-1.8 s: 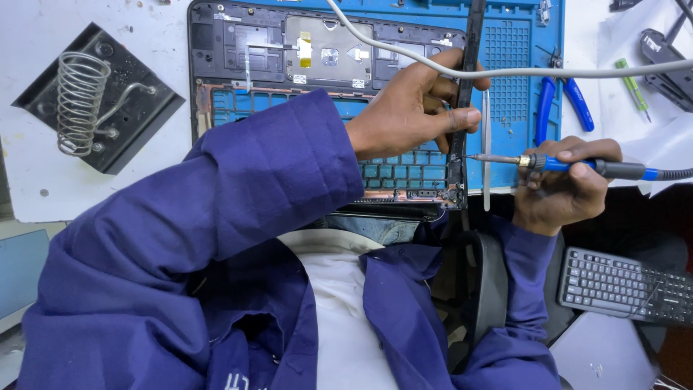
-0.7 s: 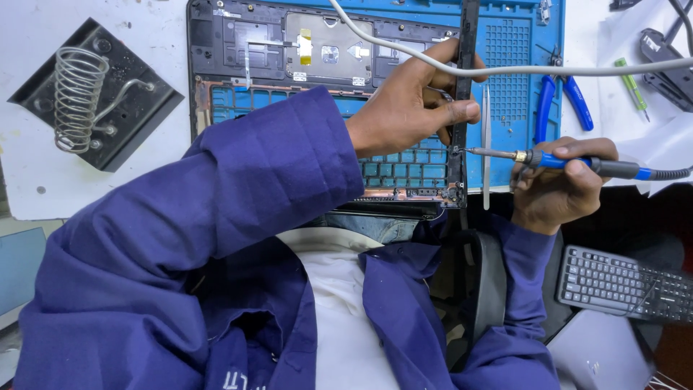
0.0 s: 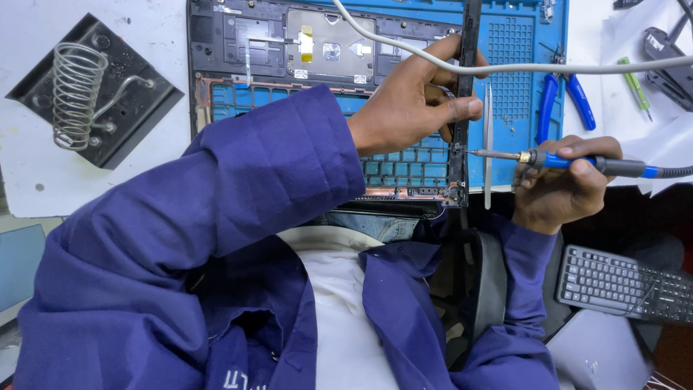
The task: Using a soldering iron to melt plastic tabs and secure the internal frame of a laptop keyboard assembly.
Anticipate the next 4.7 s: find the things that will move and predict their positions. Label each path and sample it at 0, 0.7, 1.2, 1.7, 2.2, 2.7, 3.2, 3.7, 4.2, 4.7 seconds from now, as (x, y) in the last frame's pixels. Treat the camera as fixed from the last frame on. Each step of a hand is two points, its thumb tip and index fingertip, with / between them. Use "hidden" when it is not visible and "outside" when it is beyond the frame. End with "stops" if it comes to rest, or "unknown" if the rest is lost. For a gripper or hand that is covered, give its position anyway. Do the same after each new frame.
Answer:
black plastic strip: (467, 65) (466, 64) (466, 65) (467, 65) (466, 66) (465, 66) (469, 66) (467, 68) (465, 68) (533, 37)
left hand: (483, 106)/(488, 67) (481, 104)/(489, 64) (482, 105)/(487, 66) (484, 107)/(489, 66) (482, 108)/(487, 65) (481, 106)/(488, 64) (479, 109)/(490, 58) (480, 110)/(489, 50) (479, 106)/(486, 68) (483, 88)/(484, 87)
right hand: (574, 161)/(565, 155) (574, 156)/(565, 153) (567, 161)/(558, 155) (569, 159)/(560, 154) (566, 160)/(557, 154) (564, 164)/(554, 157) (567, 162)/(559, 155) (560, 163)/(552, 156) (560, 166)/(551, 161) (566, 168)/(554, 161)

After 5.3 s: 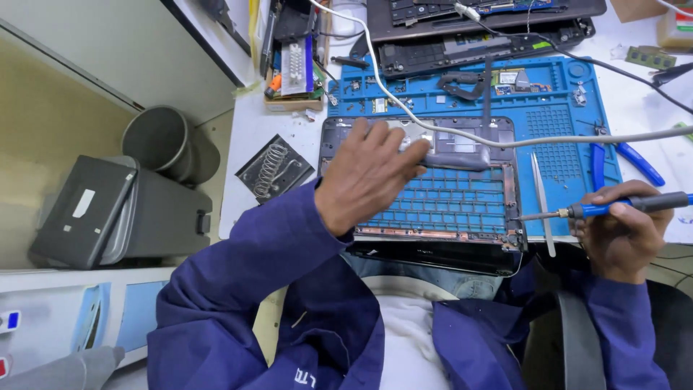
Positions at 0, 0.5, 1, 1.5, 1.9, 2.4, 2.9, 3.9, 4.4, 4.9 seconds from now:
blue soldering iron: (609, 209) (607, 207) (605, 210) (602, 211) (603, 210) (603, 209) (605, 213) (591, 211) (584, 210) (580, 213)
black plastic strip: (460, 161) (345, 61) (341, 81) (341, 81) (341, 81) (341, 81) (341, 81) hidden hidden hidden
laptop keyboard frame: (420, 179) (420, 179) (420, 179) (420, 179) (420, 179) (420, 179) (420, 176) (390, 169) stops
left hand: (424, 168)/(416, 145) (323, 57)/(325, 47) (415, 240)/(420, 193) (431, 251)/(436, 182) (426, 249)/(423, 172) (430, 240)/(423, 201) (428, 240)/(421, 173) (420, 251)/(420, 194) (424, 222)/(432, 203) (419, 220)/(431, 204)
right hand: (610, 210)/(600, 203) (610, 208)/(598, 203) (612, 208)/(598, 203) (609, 210)/(598, 205) (610, 209)/(599, 207) (612, 209)/(599, 206) (619, 207)/(605, 206) (596, 212)/(584, 205) (583, 211)/(575, 205) (582, 217)/(573, 209)

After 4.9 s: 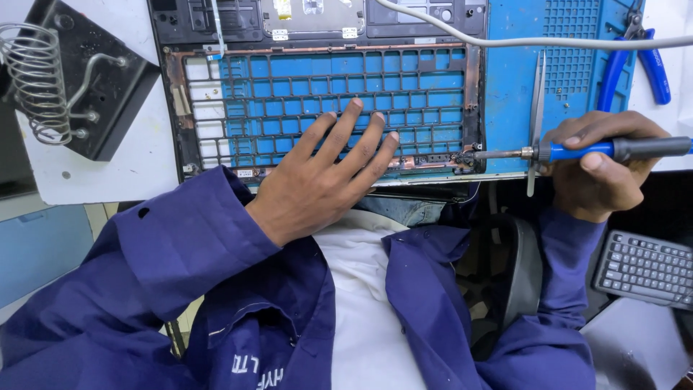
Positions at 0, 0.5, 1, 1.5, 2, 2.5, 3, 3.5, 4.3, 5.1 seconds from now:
blue soldering iron: (580, 152) (581, 152) (581, 151) (583, 153) (598, 145) (594, 130) (584, 134) stops
right hand: (582, 157)/(572, 145) (583, 155)/(576, 147) (582, 158)/(574, 146) (583, 161)/(579, 149) (608, 143)/(609, 140) (606, 105)/(606, 120) (597, 109)/(592, 125) (587, 111)/(586, 124) stops

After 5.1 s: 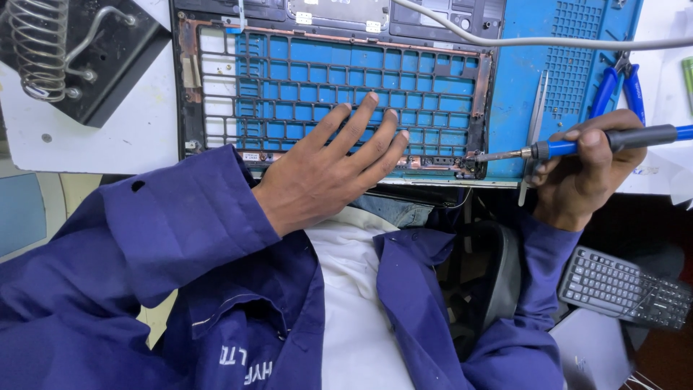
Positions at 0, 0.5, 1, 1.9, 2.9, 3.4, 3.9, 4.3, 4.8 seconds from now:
blue soldering iron: (575, 146) (574, 147) (575, 150) (572, 150) (589, 143) (576, 149) (571, 145) stops
right hand: (586, 126)/(581, 139) (587, 127)/(585, 135) (589, 133)/(584, 140) (583, 131)/(580, 140) (622, 147)/(595, 136) (584, 141)/(580, 142) (579, 135)/(580, 137) (589, 132)/(587, 136) (588, 131)/(589, 135)

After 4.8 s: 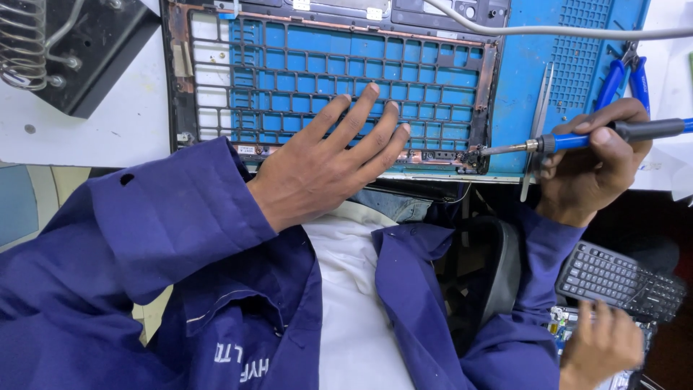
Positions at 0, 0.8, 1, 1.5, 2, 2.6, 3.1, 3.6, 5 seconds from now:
blue soldering iron: (580, 140) (584, 140) (581, 139) (600, 137) (585, 148) (581, 144) (582, 144) (583, 145) (594, 138)
right hand: (592, 127)/(593, 131) (593, 128)/(594, 132) (589, 128)/(591, 132) (586, 146)/(600, 132) (576, 139)/(588, 140) (572, 130)/(586, 134) (574, 131)/(583, 135) (573, 135)/(587, 137) (603, 141)/(592, 130)

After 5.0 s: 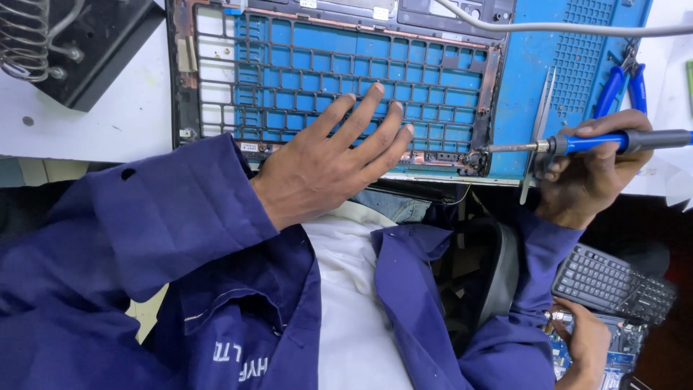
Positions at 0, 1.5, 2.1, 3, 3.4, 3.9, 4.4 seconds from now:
blue soldering iron: (593, 143) (584, 156) (585, 161) (586, 162) (583, 165) (583, 167) (587, 155)
right hand: (602, 146)/(591, 135) (568, 161)/(573, 150) (566, 166)/(574, 155) (569, 168)/(574, 157) (567, 174)/(573, 162) (565, 176)/(571, 163) (582, 144)/(586, 144)

